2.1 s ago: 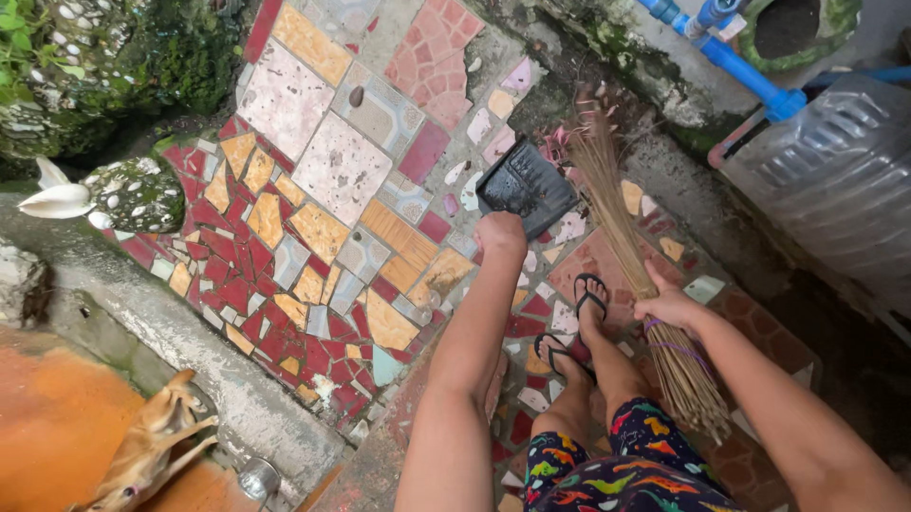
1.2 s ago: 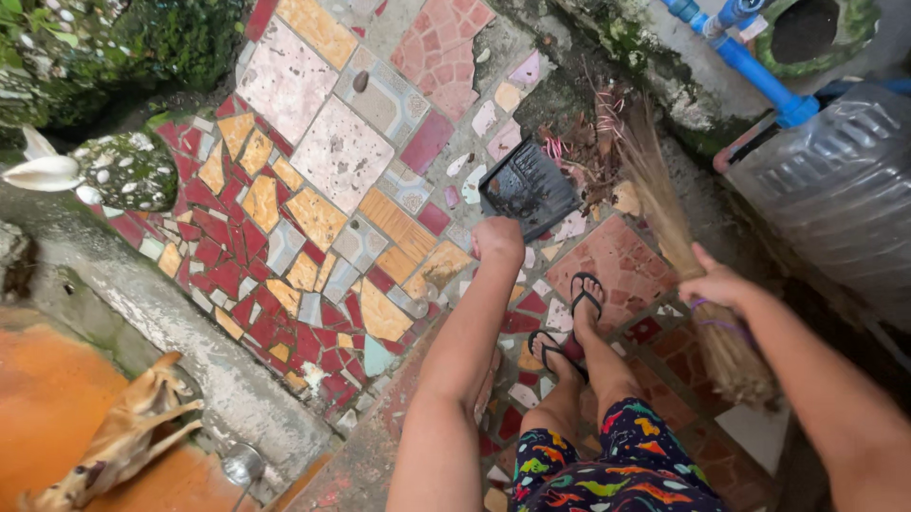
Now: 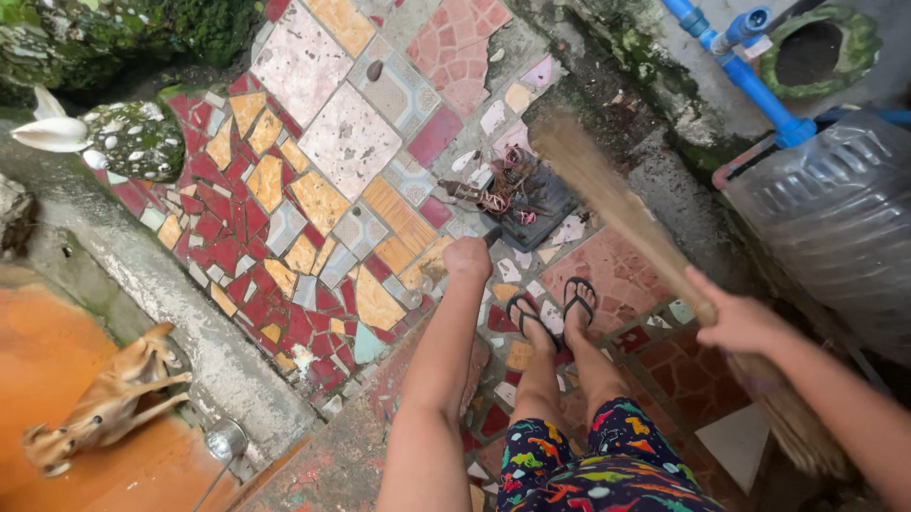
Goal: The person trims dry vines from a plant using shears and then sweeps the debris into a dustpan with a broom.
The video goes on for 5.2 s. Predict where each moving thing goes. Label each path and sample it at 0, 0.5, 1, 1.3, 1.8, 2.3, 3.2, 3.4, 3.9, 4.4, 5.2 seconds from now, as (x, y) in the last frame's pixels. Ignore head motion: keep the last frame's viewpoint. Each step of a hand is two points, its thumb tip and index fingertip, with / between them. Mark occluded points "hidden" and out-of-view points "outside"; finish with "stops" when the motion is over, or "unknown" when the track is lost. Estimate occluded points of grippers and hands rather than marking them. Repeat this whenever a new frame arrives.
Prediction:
stick broom with purple band: (680, 277) (619, 297) (642, 214) (568, 217) (620, 259) (558, 224) (602, 258) (613, 287) (647, 313) (658, 334) (683, 316)
black long-handled dustpan: (530, 206) (508, 223) (501, 213) (473, 221) (462, 221) (455, 225) (474, 196) (479, 211) (489, 218) (492, 226) (499, 240)
pile of dry vine debris: (518, 188) (500, 209) (488, 207) (460, 217) (454, 223) (445, 231) (465, 202) (475, 215) (482, 218) (486, 222) (493, 235)
left hand: (478, 258)/(478, 256) (474, 261)/(476, 262) (460, 286)/(458, 286) (452, 287)/(452, 286) (439, 292)/(439, 289) (453, 287)/(455, 287) (460, 275)/(461, 278) (467, 274)/(467, 273) (474, 295)/(473, 293) (459, 286)/(459, 286) (454, 287)/(453, 288)
right hand: (705, 339)/(691, 268) (631, 340)/(622, 278) (660, 265)/(654, 194) (572, 258)/(571, 201) (647, 299)/(617, 232) (561, 256)/(559, 204) (606, 296)/(608, 236) (624, 329)/(619, 268) (640, 352)/(660, 304) (662, 372)/(660, 300) (679, 363)/(691, 297)

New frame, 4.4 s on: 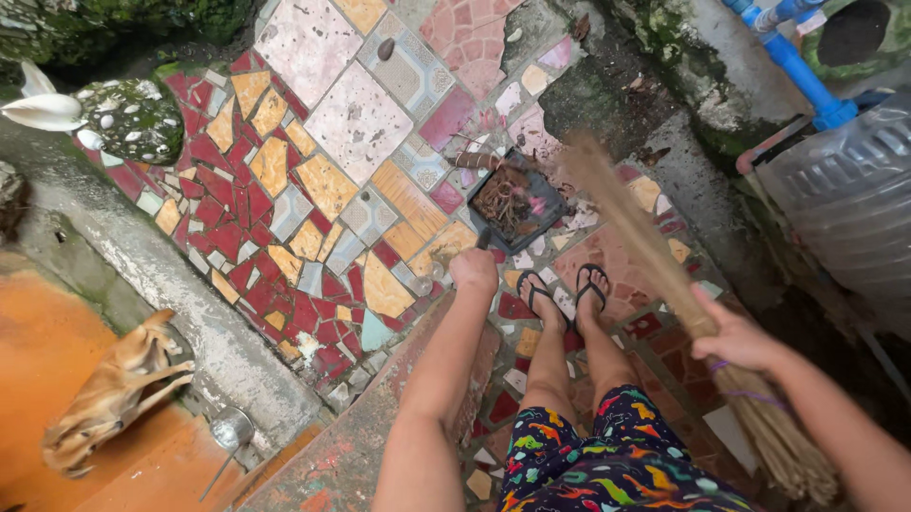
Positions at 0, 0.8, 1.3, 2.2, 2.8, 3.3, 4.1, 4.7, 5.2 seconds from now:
stick broom with purple band: (690, 313) (717, 294) (641, 312) (783, 166) (828, 59) (818, 78) (721, 117) stops
black long-handled dustpan: (517, 205) (524, 218) (531, 204) (546, 186) (557, 158) (584, 136) (562, 135) (546, 161) (557, 162)
wooden stick wrapped in pink string: (488, 162) (488, 162) (488, 162) (488, 162) (488, 162) (488, 162) (488, 162) (488, 162) (493, 115)
pile of dry vine debris: (505, 202) (513, 214) (523, 202) (533, 183) (542, 167) (559, 160) (553, 164) stops
left hand: (482, 266)/(481, 266) (478, 267)/(475, 268) (524, 272)/(522, 269) (504, 251)/(505, 251) (521, 218)/(521, 218) (566, 214)/(563, 215) (524, 191)/(509, 186) (489, 175)/(481, 165) (502, 144)/(498, 137)
right hand: (695, 350)/(693, 279) (711, 342)/(723, 277) (639, 350)/(646, 290) (839, 145)/(804, 158) outside (861, 30)/(881, 30) (734, 137)/(754, 125) (522, 135)/(520, 133) (553, 128)/(552, 120)

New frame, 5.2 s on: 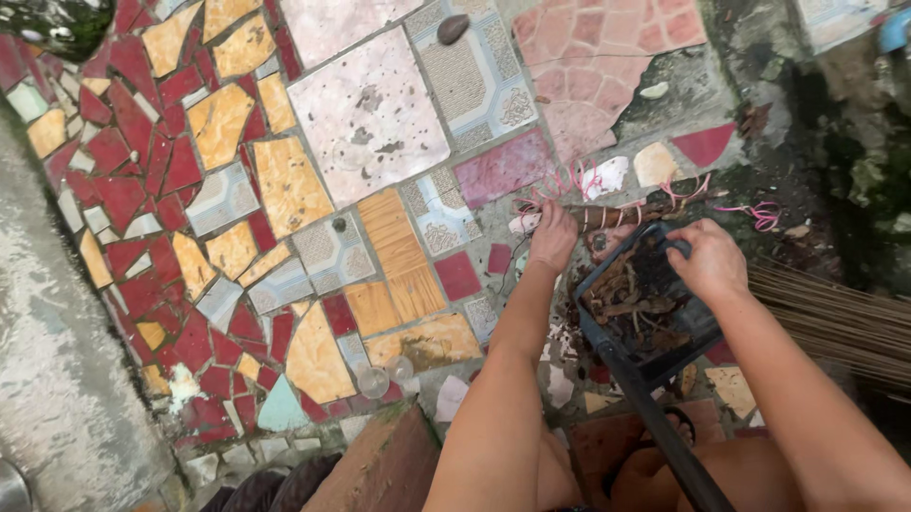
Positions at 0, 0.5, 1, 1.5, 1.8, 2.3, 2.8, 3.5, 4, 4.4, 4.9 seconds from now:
wooden stick wrapped in pink string: (612, 216) (637, 199) (880, 41) hidden hidden hidden hidden hidden hidden hidden hidden
left hand: (567, 232)/(563, 219) (560, 219)/(556, 206) (640, 294)/(593, 228) outside unknown
right hand: (670, 255)/(671, 241) (715, 267)/(718, 243) outside unknown

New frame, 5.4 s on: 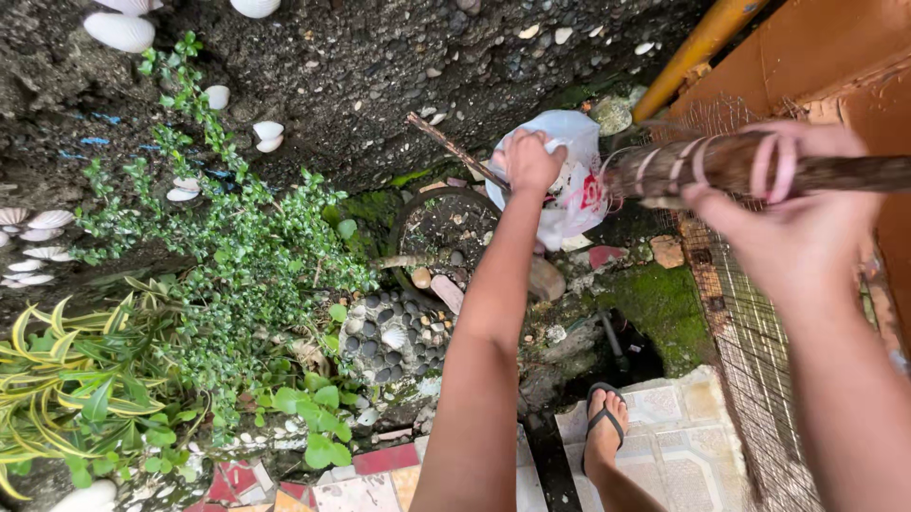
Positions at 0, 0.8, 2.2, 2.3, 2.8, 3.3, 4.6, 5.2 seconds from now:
wooden stick wrapped in pink string: (769, 166) (554, 199) hidden hidden hidden hidden hidden hidden
white plastic bag: (555, 178) (555, 174) (560, 181) (567, 214) stops
left hand: (563, 152)/(548, 144) (581, 142)/(571, 135) (574, 248)/(545, 212) (562, 289)/(531, 254) (471, 488)/(464, 451) outside outside outside
right hand: (694, 193)/(758, 150) (539, 238)/(521, 224) (610, 285)/(619, 252) (617, 317)/(633, 277) outside outside outside outside

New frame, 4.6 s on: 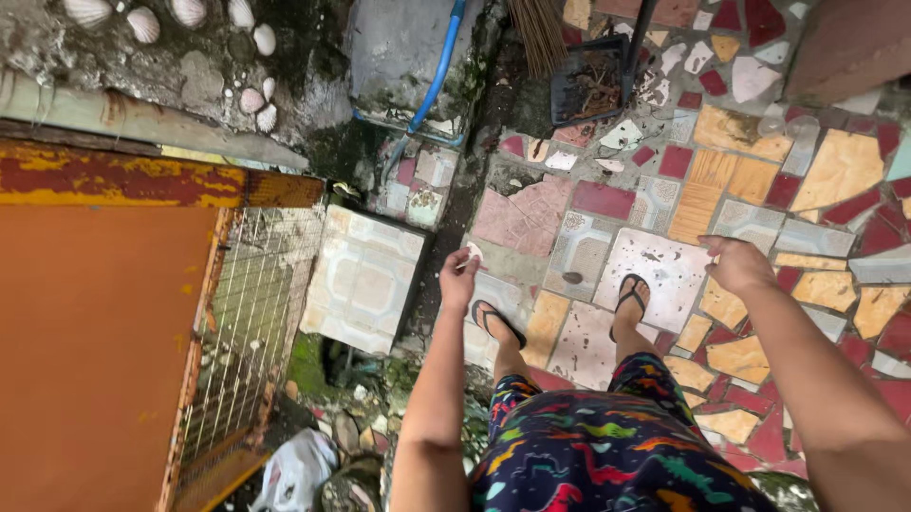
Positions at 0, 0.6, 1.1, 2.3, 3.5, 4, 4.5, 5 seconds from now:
small oval brown stone: (572, 277) (572, 277) (574, 275) (551, 223) (472, 495) outside hidden hidden
left hand: (474, 256)/(469, 248) (570, 287)/(566, 281) (576, 285)/(576, 281) (557, 228)/(546, 222) (465, 485)/(475, 495) outside (442, 410)/(434, 415) (504, 219)/(492, 214)
right hand: (704, 264)/(698, 233) (672, 250)/(665, 230) (629, 237)/(623, 224) (584, 217)/(576, 202) (478, 386)/(462, 391) (468, 436)/(454, 440) (460, 373)/(438, 368) (591, 154)/(566, 144)

